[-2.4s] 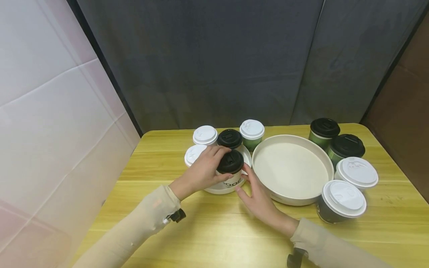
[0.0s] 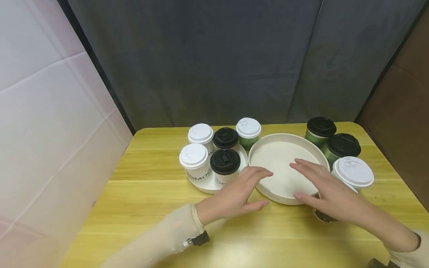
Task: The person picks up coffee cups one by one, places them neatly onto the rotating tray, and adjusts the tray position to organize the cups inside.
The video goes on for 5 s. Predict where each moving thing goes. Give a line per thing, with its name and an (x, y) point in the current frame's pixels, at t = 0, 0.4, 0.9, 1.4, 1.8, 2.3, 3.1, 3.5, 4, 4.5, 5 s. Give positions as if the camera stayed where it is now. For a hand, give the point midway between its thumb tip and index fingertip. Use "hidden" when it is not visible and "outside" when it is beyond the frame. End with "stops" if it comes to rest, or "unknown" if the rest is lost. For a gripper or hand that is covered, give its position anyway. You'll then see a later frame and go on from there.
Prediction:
black paper cup with white lid: (332, 204) (332, 204) (332, 204) (332, 204) (335, 202) (334, 202) (335, 200) (333, 194) (329, 189) (320, 179) (305, 171)
left hand: (260, 186) (277, 190) (295, 199) (302, 206) (305, 211) (305, 211) (304, 209) (302, 205) (298, 200) (291, 190) (281, 184)
right hand: (281, 180) (306, 188) (318, 197) (320, 202) (318, 201) (317, 201) (317, 197) (315, 192) (312, 186) (302, 175) (290, 169)

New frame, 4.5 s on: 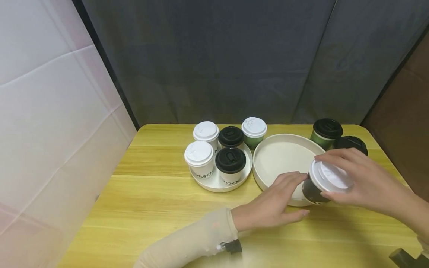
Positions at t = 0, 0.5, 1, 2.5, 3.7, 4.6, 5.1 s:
black paper cup with white lid: (327, 181) (313, 172) (300, 166) (283, 169) (277, 169) stops
left hand: (297, 191) (287, 184) (278, 176) (266, 177) (260, 177) unknown
right hand: (310, 176) (297, 170) (285, 161) (269, 164) (262, 163) stops

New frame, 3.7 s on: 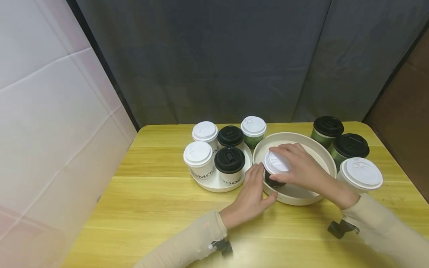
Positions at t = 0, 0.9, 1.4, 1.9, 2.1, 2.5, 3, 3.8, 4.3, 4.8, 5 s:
right hand: (261, 162) (261, 163) (261, 163) (260, 164) (263, 163) (281, 162) (298, 162) (320, 167) (312, 176) stops

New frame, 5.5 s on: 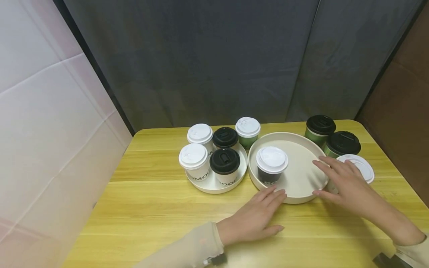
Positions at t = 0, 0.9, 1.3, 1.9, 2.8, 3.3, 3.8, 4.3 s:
black paper cup with white lid: (271, 165) (266, 157) stops
left hand: (274, 208) (258, 197) (258, 196) (274, 193) (305, 182) (320, 183) (327, 189) (331, 189)

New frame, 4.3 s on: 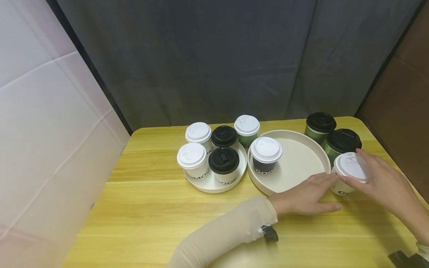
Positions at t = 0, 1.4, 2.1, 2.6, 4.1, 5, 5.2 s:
white paper cup with white lid: (349, 173) (350, 171) (345, 169) (332, 165) (301, 169) (294, 171) (293, 172)
left hand: (331, 188) (323, 186) (316, 188) (306, 185) (280, 187) (273, 190) (273, 191)
right hand: (338, 162) (338, 160) (332, 157) (320, 156) (288, 162) (279, 165) (278, 166)

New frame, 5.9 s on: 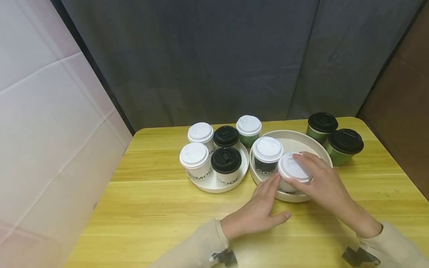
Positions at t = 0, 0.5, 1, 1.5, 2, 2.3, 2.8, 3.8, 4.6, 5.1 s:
white paper cup with white lid: (294, 172) (292, 172) (290, 173) (290, 174) (290, 173) (291, 174) (291, 174) (291, 174) (288, 174) (282, 172)
right hand: (280, 167) (278, 168) (276, 169) (275, 170) (278, 170) (296, 161) (314, 165) (320, 174) (317, 175) (314, 176)

